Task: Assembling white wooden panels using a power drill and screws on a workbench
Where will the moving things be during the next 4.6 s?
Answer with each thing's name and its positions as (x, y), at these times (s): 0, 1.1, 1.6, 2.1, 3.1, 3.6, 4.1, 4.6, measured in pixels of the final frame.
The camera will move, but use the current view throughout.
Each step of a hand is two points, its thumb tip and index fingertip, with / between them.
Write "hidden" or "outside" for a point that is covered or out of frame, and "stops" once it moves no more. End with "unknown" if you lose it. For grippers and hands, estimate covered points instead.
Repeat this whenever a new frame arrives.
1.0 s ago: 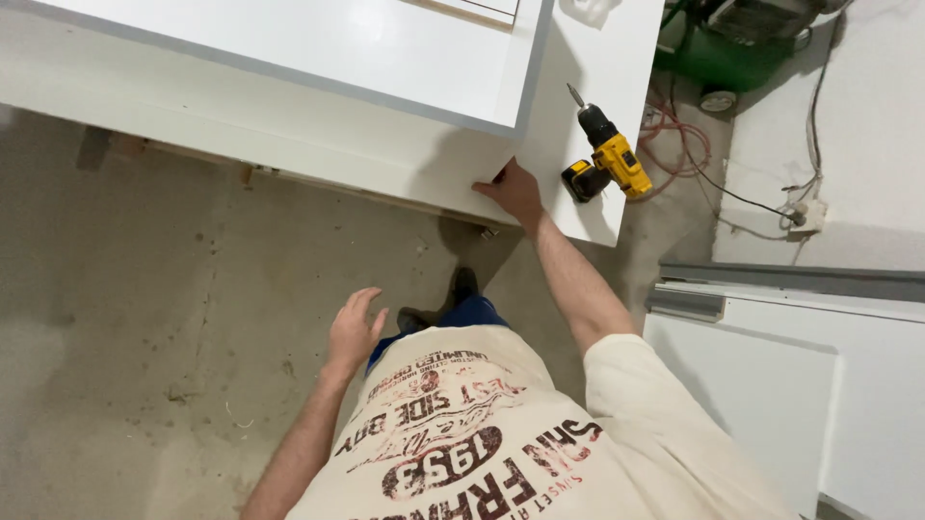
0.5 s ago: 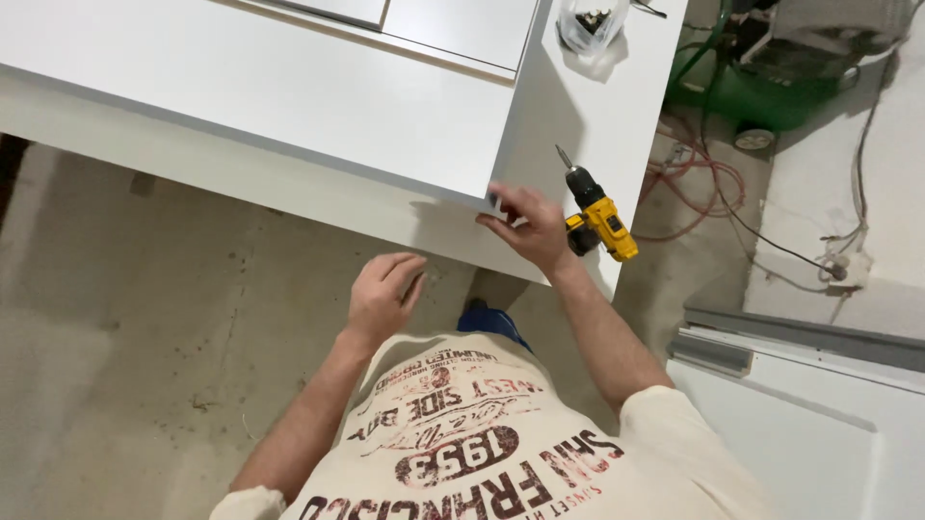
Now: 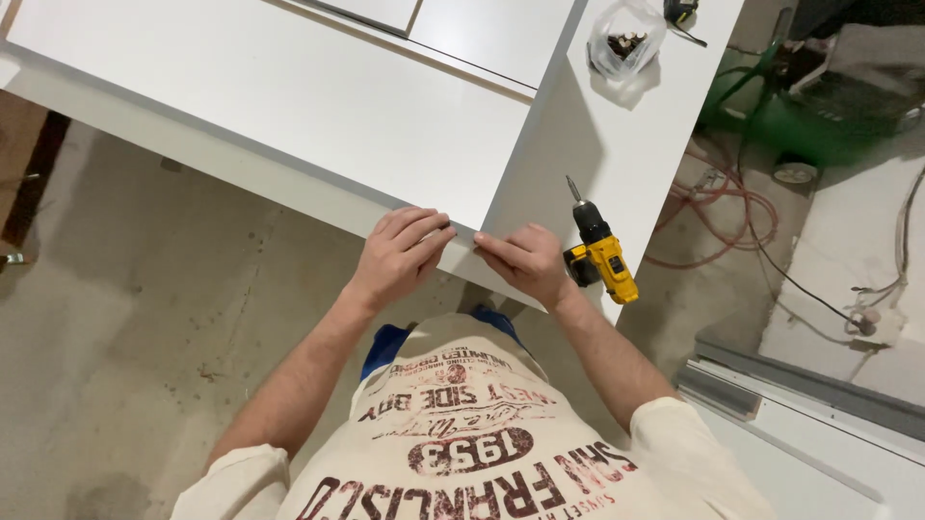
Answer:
left hand: (448, 240)/(456, 234) (101, 104)/(86, 76) outside outside (106, 258)/(169, 292) (348, 293)/(366, 293) (432, 297)/(426, 298) (491, 293)/(487, 297)
right hand: (481, 246)/(467, 235) (273, 210)/(287, 148) (75, 155)/(68, 69) outside (103, 287)/(175, 274) (330, 362)/(331, 340) (616, 166)/(603, 175) (619, 47)/(613, 52)

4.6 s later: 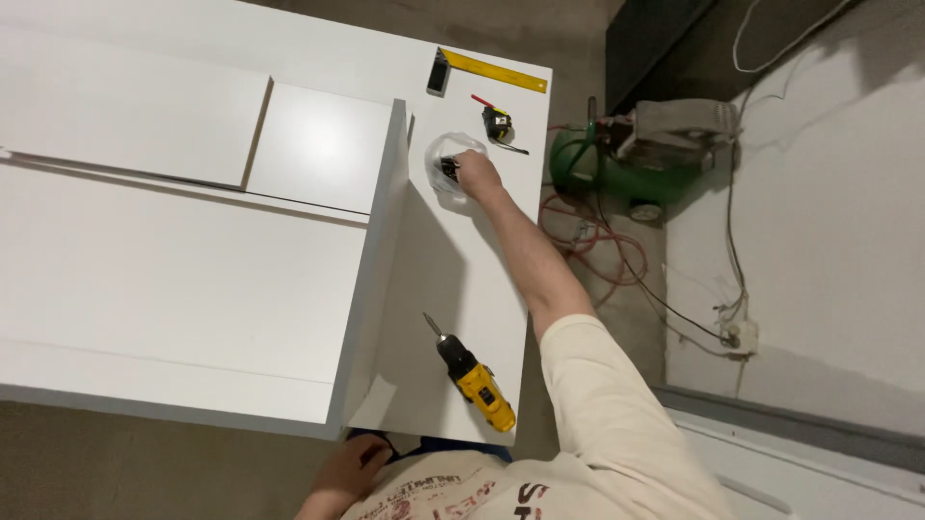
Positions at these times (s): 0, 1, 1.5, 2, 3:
yellow and black cordless drill: (474, 383) (474, 383) (498, 373) (278, 401) outside
small bunch of dark screws: hidden (466, 320) hidden hidden outside
left hand: (389, 452)/(387, 452) (464, 325)/(464, 307) (445, 438)/(458, 441) outside outside
right hand: (463, 170)/(460, 173) (471, 321)/(465, 309) (497, 405)/(497, 353) unknown

